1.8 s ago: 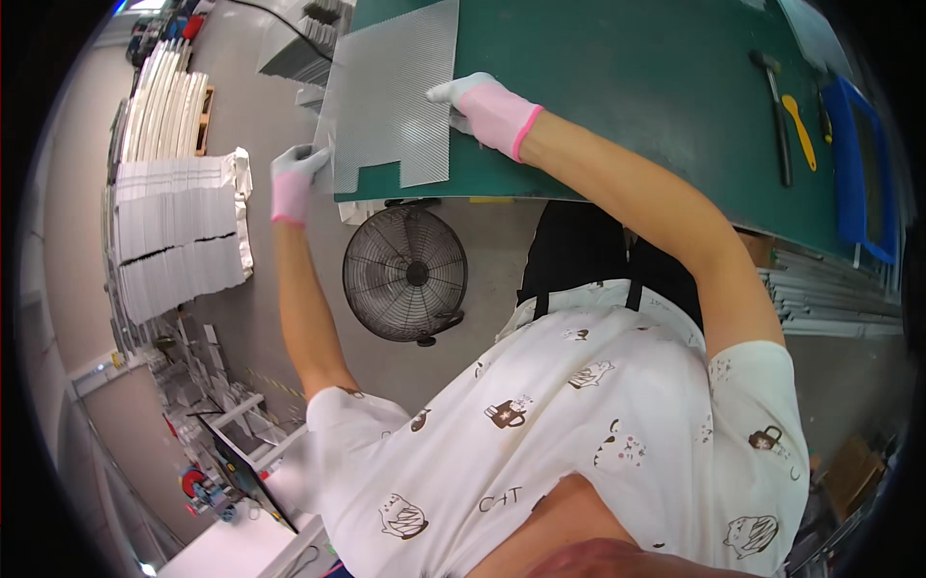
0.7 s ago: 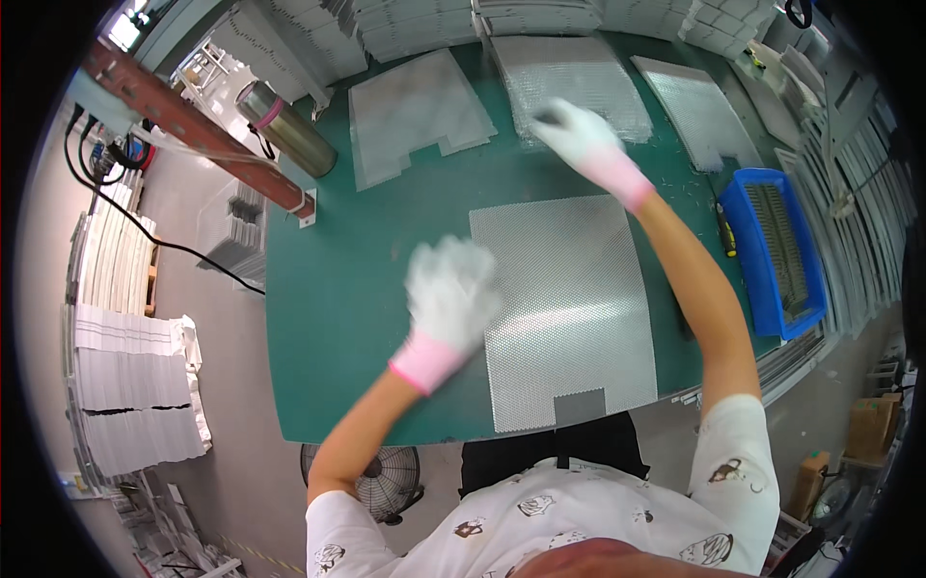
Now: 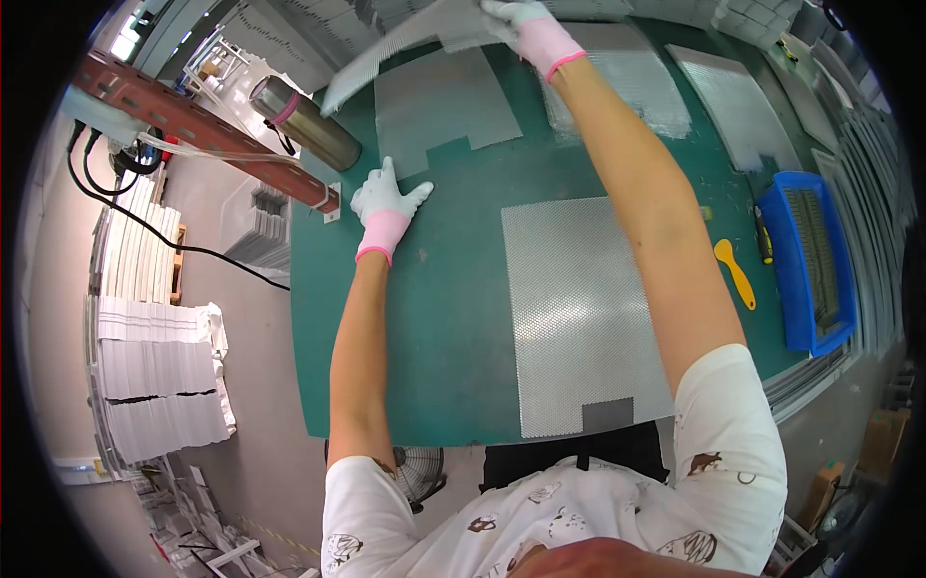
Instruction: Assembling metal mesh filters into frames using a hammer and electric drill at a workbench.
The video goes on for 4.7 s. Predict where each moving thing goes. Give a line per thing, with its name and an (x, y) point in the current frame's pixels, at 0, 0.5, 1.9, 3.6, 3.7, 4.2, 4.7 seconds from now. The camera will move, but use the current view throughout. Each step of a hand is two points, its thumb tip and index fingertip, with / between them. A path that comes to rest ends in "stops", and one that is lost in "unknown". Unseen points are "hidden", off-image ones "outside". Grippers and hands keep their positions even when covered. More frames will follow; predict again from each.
notched metal mesh sheet: (420, 29) (514, 285) (586, 303) (584, 301) (584, 301) (584, 301) hidden
notched metal mesh sheet: (619, 75) (619, 75) (619, 75) outside (584, 26) (610, 329) (604, 335)
left hand: (428, 184)/(384, 156) (464, 293)/(439, 257) (539, 344)/(488, 300) (539, 335)/(531, 301) (537, 326)/(531, 303) (507, 320)/(485, 283) (530, 346)/(504, 312)
right hand: (484, 0)/outside (674, 267)/(676, 226) (661, 358)/(678, 325) (659, 22)/(650, 4) (673, 35)/(660, 7) (709, 304)/(709, 255) (673, 351)/(680, 316)

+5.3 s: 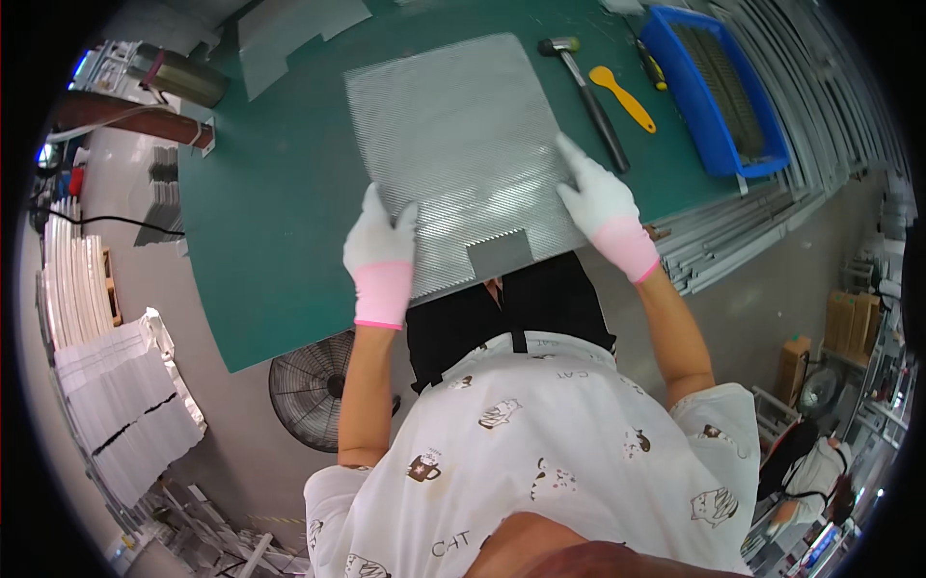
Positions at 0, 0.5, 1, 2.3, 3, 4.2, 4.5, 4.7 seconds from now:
notched metal mesh sheet: (460, 159) (443, 139) (443, 139) hidden hidden hidden hidden hidden
notched metal mesh sheet: (289, 26) (289, 26) outside (467, 154) (473, 151) stops
left hand: (412, 205)/(365, 181) (423, 204)/(427, 190) (446, 191)/(440, 174) (414, 193)/(374, 166) (407, 192)/(390, 143) (423, 194)/(437, 179) stops
right hand: (566, 186)/(564, 152) (338, 37)/(354, 24) outside (570, 193)/(582, 161) (564, 197)/(565, 160) outside outside (589, 5)/(592, 6)

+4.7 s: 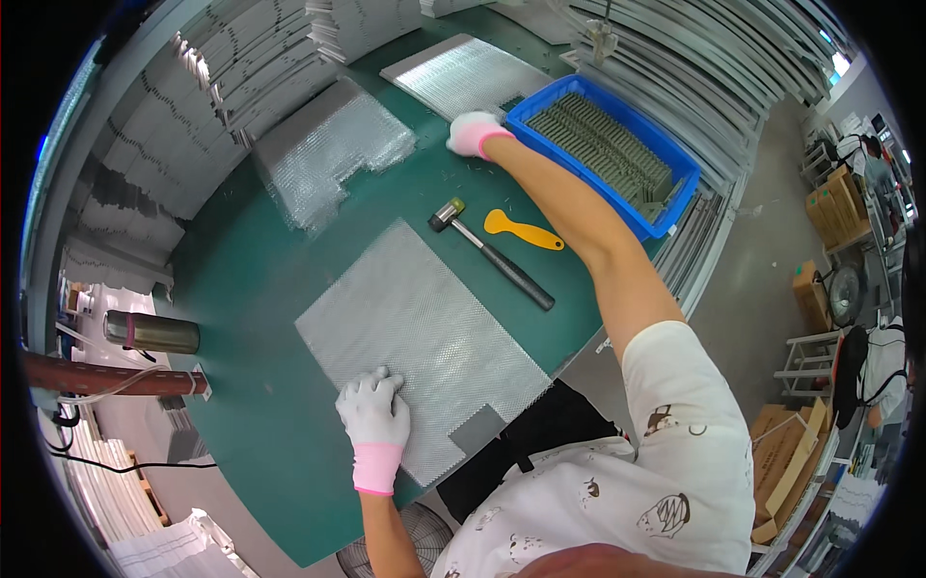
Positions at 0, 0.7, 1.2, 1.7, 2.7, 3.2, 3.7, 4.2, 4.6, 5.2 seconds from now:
notched metal mesh sheet: (463, 75) (463, 75) (447, 74) (402, 60) (414, 364) (412, 352) (412, 350) (415, 344) (420, 350) (447, 402)
left hand: (391, 402)/(396, 387) (392, 402)/(396, 387) (388, 399)/(393, 386) (364, 398)/(356, 376) (399, 428)/(354, 417) (408, 431)/(358, 424) (405, 428)/(341, 417) (432, 434)/(402, 389) (416, 433)/(412, 389) (516, 501)/(511, 488)
right hand: (450, 139)/(454, 136) (453, 139)/(473, 121) (446, 88)/(465, 75) (399, 124)/(448, 73) (514, 332)/(504, 305) (512, 337)/(504, 311) (495, 431)/(452, 385) (540, 323)/(512, 283) (643, 165)/(628, 154) (585, 442)/(576, 402)

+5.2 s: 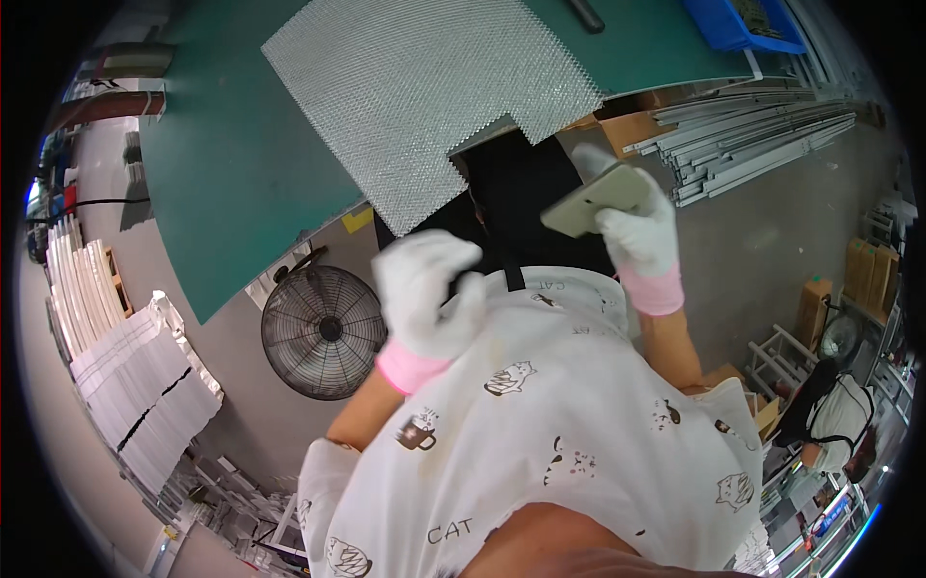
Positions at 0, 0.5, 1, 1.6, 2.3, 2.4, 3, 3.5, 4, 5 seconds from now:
notched metal mesh sheet: (427, 79) (425, 87) (431, 83) (441, 62) (441, 62) (441, 62) (437, 62) (429, 65) (456, 92) (465, 56)
olive-gray plastic handle: (596, 199) (513, 186) (507, 180) (503, 180) (506, 182) (506, 182) (502, 165) (493, 163) (516, 178) (494, 140)
left hand: (468, 264)/(468, 238) (445, 192)/(447, 185) (456, 206)/(470, 199) (519, 133)/(512, 119) (519, 142)/(511, 121) (519, 142)/(511, 121) (495, 127)/(506, 111) (448, 193)/(447, 115) (471, 228)/(477, 145) (449, 119)/(439, 108)
right hand: (594, 213)/(598, 159) (522, 187)/(513, 184) (512, 181)/(503, 176) (504, 185)/(498, 178) (507, 185)/(498, 182) (507, 185)/(498, 181) (505, 159)/(493, 164) (497, 163)/(486, 174) (513, 178)/(505, 198) (489, 152)/(466, 143)

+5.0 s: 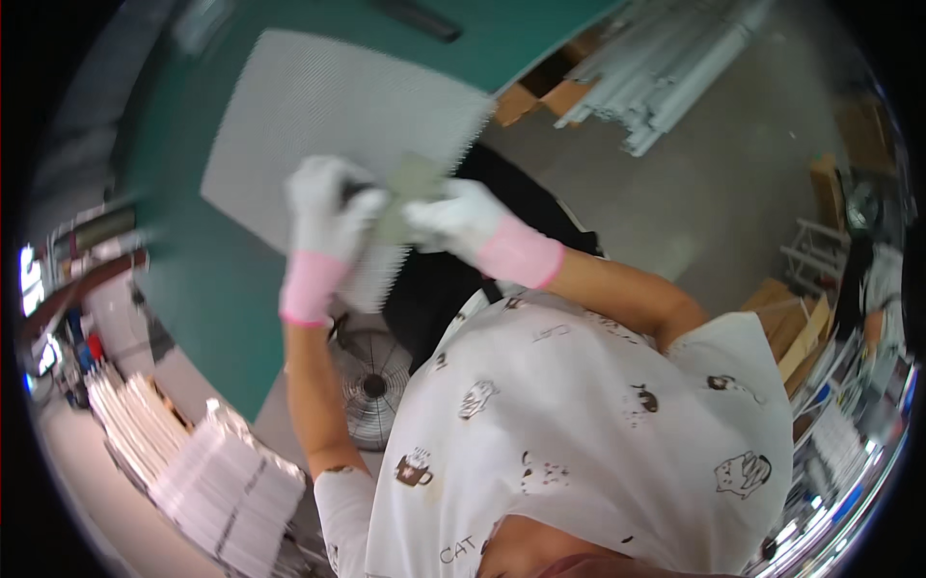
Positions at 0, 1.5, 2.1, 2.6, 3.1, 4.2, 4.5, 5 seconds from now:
notched metal mesh sheet: (340, 137) (269, 108) (269, 108) (269, 108) (269, 108) (269, 108) (269, 108) (273, 92)
olive-gray plastic handle: (402, 197) (304, 161) (304, 161) (304, 161) (304, 161) (304, 161) (304, 161) (306, 145)
aluminum frame strip: hidden hidden hidden (695, 57) (495, 147) (531, 228) (527, 196) (525, 195)
left hand: (364, 191)/(350, 186) (336, 252)/(316, 238) (366, 279)/(354, 263) (422, 276)/(415, 256) (261, 377)/(242, 323) (248, 252)/(249, 242) (262, 244)/(260, 233) (247, 242)/(265, 241)
right hand: (401, 211)/(385, 208) (675, 66)/(666, 60) (693, 54)/(679, 36) (679, 56)/(667, 39) (585, 83)/(535, 81) (343, 45)/(363, 48) (366, 76)/(389, 70) (383, 61)/(390, 33)

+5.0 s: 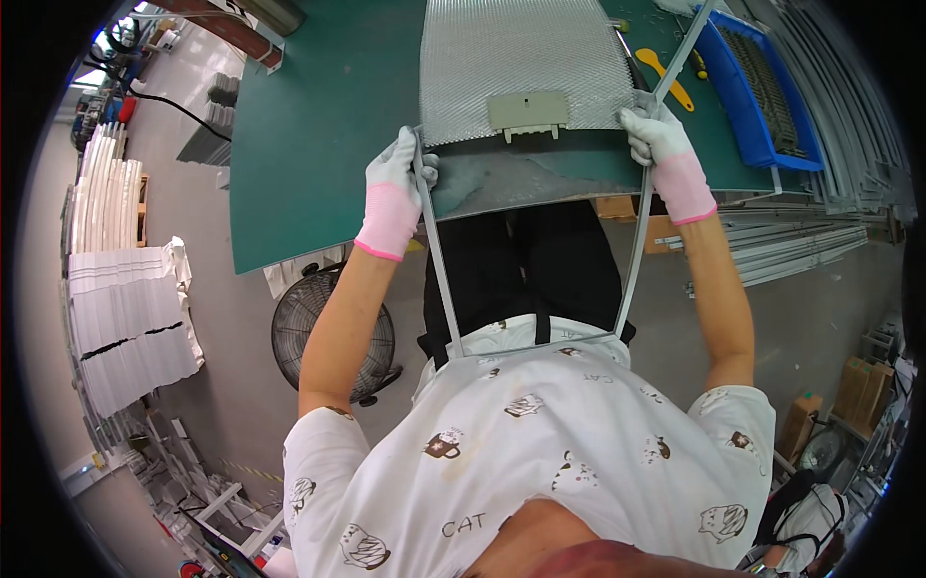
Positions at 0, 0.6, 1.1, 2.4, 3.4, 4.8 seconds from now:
notched metal mesh sheet: (521, 55) (518, 60) (512, 62) (502, 64) (500, 62) hidden
olive-gray plastic handle: (528, 111) (525, 115) (516, 117) (503, 118) (518, 119) outside
aluminum frame strip: (634, 267) (634, 270) (631, 265) (620, 265) (624, 272) (683, 85)
left hand: (407, 127)/(417, 141) (408, 127)/(413, 141) (414, 128)/(417, 137) (588, 112)/(583, 109) (431, 123)/(420, 118) outside
right hand: (620, 113)/(624, 97) (619, 116)/(622, 102) (607, 114)/(612, 96) (615, 109)/(598, 100) (606, 109)/(594, 102) outside

